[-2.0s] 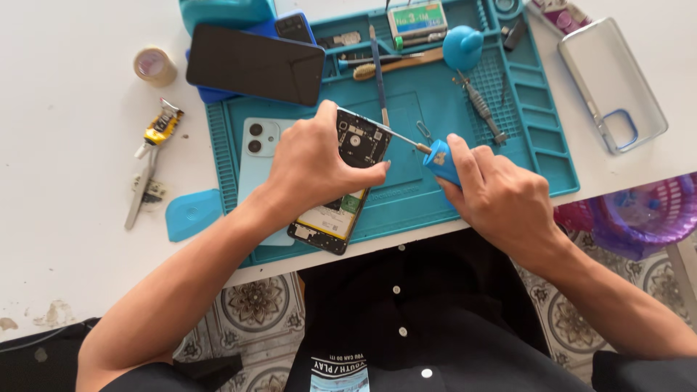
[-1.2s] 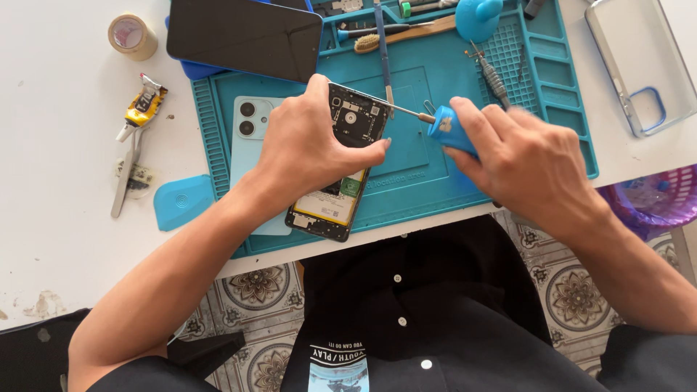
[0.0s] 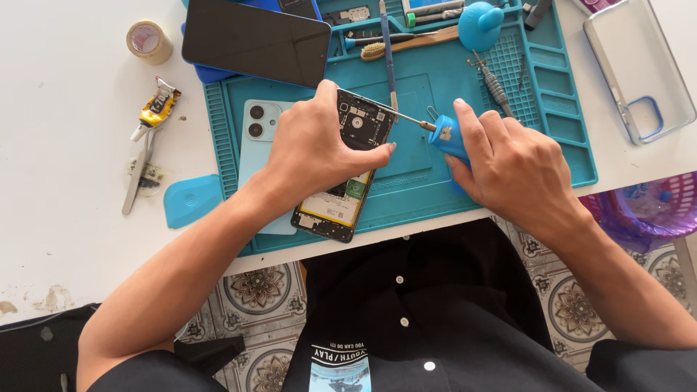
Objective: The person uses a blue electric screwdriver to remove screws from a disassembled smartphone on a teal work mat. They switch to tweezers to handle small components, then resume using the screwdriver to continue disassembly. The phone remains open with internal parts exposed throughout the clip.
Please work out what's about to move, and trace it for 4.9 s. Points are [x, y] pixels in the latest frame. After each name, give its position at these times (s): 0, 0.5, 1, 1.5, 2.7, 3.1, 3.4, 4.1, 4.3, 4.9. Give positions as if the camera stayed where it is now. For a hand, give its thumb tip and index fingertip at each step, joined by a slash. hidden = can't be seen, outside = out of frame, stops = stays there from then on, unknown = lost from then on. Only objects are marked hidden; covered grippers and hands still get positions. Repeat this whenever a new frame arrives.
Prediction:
blue electric screwdriver: [455, 138] [413, 127] [410, 122] [437, 125] [470, 129] [473, 131] [474, 134] [505, 134] stops
disassembled smartphone: [344, 167] [305, 157] [303, 151] [300, 170] [350, 163] [353, 164] [357, 167] [385, 138] [393, 138] [395, 134]
left hand: [387, 150]/[342, 120] [348, 141]/[303, 112] [347, 134]/[302, 108] [348, 160]/[302, 121] [372, 129]/[357, 92] [376, 138]/[359, 92] [381, 143]/[363, 96] [393, 124]/[384, 88] [400, 121]/[394, 87] [404, 120]/[403, 86]
right hand: [451, 156]/[461, 100] [411, 144]/[414, 90] [409, 138]/[415, 84] [423, 131]/[450, 90] [454, 135]/[485, 100] [461, 136]/[488, 101] [460, 140]/[488, 104] [487, 137]/[516, 104] [489, 140]/[517, 108] [492, 140]/[522, 104]

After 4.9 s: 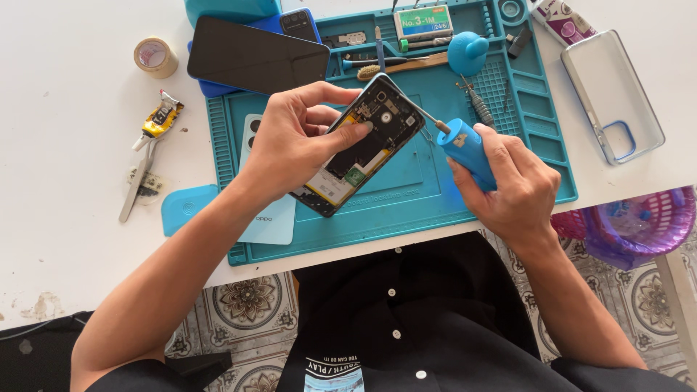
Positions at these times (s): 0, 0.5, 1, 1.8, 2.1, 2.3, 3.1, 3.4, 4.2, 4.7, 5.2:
blue electric screwdriver: [468, 152] [463, 161] [486, 153] [405, 168] [329, 147] [316, 118] [308, 159] [306, 160] [310, 158] [342, 217] [374, 249]
disassembled smartphone: [357, 146] [332, 163] [326, 206] [338, 207] [344, 203] stops
blue-handled craft knife: [380, 54] [380, 54] [380, 54] [380, 54] [380, 54] [380, 54] [401, 140] [397, 140] [395, 126] [446, 145] [474, 164]
left hand: [365, 133]/[367, 101] [348, 148]/[354, 114] [355, 198]/[360, 175] [373, 208]/[382, 169] [360, 128]/[365, 116] [343, 115]/[327, 98] [340, 156]/[329, 131] [340, 155]/[322, 130] [335, 152]/[315, 138] [374, 146]/[384, 171] [405, 175]/[409, 203]
right hand: [453, 156]/[479, 123] [450, 166]/[473, 133] [464, 156]/[495, 135] [405, 188]/[413, 146] [372, 165]/[377, 148] [383, 106]/[407, 93] [413, 152]/[386, 114] [412, 161]/[386, 114] [407, 153]/[389, 107] [423, 148]/[420, 135] [445, 158]/[436, 153]

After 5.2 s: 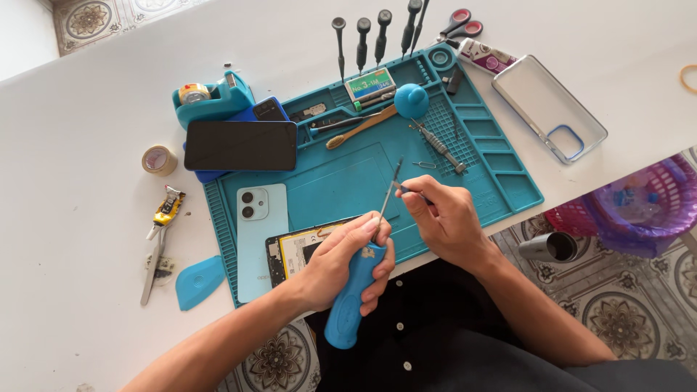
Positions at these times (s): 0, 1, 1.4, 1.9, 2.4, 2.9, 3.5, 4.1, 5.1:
blue electric screwdriver: [355, 291] [354, 298] [377, 367] [309, 269] [244, 168] [117, 141] [273, 172] hidden [145, 224]
blue-handled craft knife: [423, 197] [417, 200] [436, 155] [406, 170] stops
metal tweezers: [151, 269] [151, 269] [151, 269] [151, 269] [151, 269] [151, 269] [151, 269] [151, 269] [223, 100]
left hand: [369, 219]/[379, 242] [370, 218]/[378, 248] [403, 288]/[407, 326] [279, 188]/[306, 214] [196, 117]/[227, 137] outside/[34, 87] [225, 74]/[265, 71] [209, 88]/[211, 107] [220, 120]/[189, 103]
right hand: [404, 196]/[399, 192] [392, 192]/[401, 200] [417, 152]/[419, 169] [394, 184]/[397, 151] [431, 73]/[439, 53] [371, 106]/[369, 87] [340, 117]/[324, 88] [292, 159]/[276, 136] [249, 130]/[240, 112]

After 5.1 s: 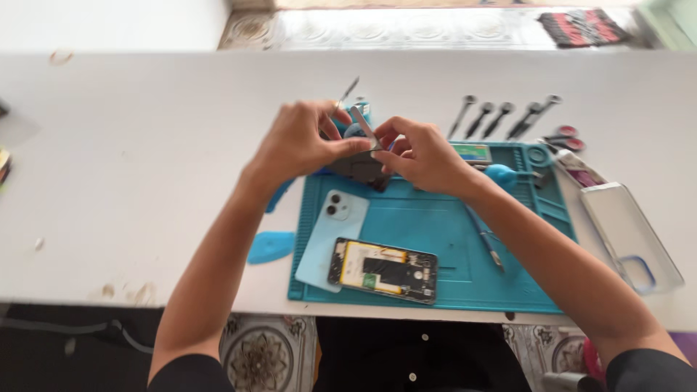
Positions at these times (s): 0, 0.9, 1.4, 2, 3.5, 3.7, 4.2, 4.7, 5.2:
blue electric screwdriver: [281, 189] [273, 191] [358, 179] [391, 196] [393, 204] [390, 206] [381, 212] [387, 217] [392, 223]
metal tweezers: [366, 130] [414, 155] [425, 173] [419, 175] [417, 171] [424, 166] [400, 164] [401, 170] [409, 171]
left hand: [366, 142]/[348, 123] [344, 160]/[318, 138] [358, 134]/[371, 144] [384, 155]/[391, 166] [394, 161]/[399, 179] [400, 163]/[403, 177] [373, 153]/[390, 175] [379, 160]/[390, 185] [385, 162]/[399, 187]
right hand: [375, 156]/[373, 142] [410, 152]/[408, 147] [413, 166]/[410, 164] [406, 172]/[406, 163] [406, 174]/[412, 173] [410, 171]/[416, 173] [386, 156]/[394, 165] [391, 161]/[399, 172] [396, 163]/[402, 173]

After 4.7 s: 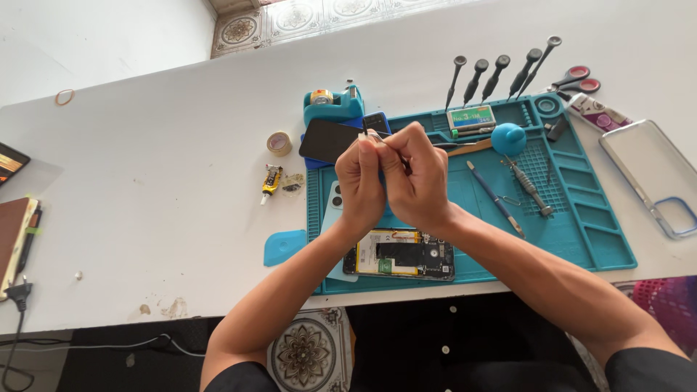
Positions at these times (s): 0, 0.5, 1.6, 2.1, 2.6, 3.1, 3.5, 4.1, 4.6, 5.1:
blue electric screwdriver: [386, 200] [392, 205] [403, 195] hidden hidden hidden hidden hidden hidden hidden
metal tweezers: [392, 150] [400, 150] [412, 145] [412, 144] [413, 143] [413, 134] [417, 136] [423, 139] stops
left hand: [368, 144]/[385, 167] [374, 146]/[394, 167] [391, 141]/[415, 156] [390, 146]/[410, 162] [384, 149]/[401, 166] [376, 146]/[398, 163] [376, 148]/[398, 163] [375, 149]/[395, 164] [375, 155]/[395, 168] [381, 150]/[406, 165]
right hand: [379, 144]/[390, 153] [384, 145]/[393, 153] [401, 132]/[420, 148] [402, 135]/[415, 146] [390, 138]/[406, 143] [391, 132]/[403, 136] [389, 135]/[403, 140] [392, 134]/[404, 141] stops

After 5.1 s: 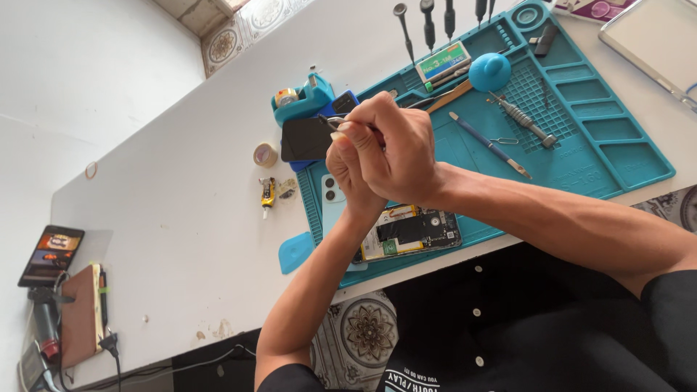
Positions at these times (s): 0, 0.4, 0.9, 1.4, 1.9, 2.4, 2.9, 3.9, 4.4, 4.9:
blue electric screwdriver: hidden hidden hidden [375, 158] [369, 150] [372, 125] [577, 187] [585, 205] [580, 206] [579, 201]
metal tweezers: [357, 126] [359, 124] [350, 121] [402, 102] [415, 110] [428, 117] stops
left hand: [342, 142]/[378, 146] [347, 138]/[383, 143] [346, 140]/[381, 142] [313, 123]/[350, 122] [306, 111]/[303, 94] [273, 105]/[284, 102] [395, 227]/[383, 183] [416, 266]/[400, 195] [415, 264]/[410, 196] [414, 260]/[409, 199]
right hand: [342, 125]/[355, 125] [342, 123]/[356, 122] [337, 121]/[354, 119] [395, 103]/[408, 91] [363, 165]/[364, 139] [359, 144]/[351, 114] [568, 216]/[534, 166] [573, 232]/[540, 175] [570, 232]/[538, 177] [570, 227]/[539, 175]

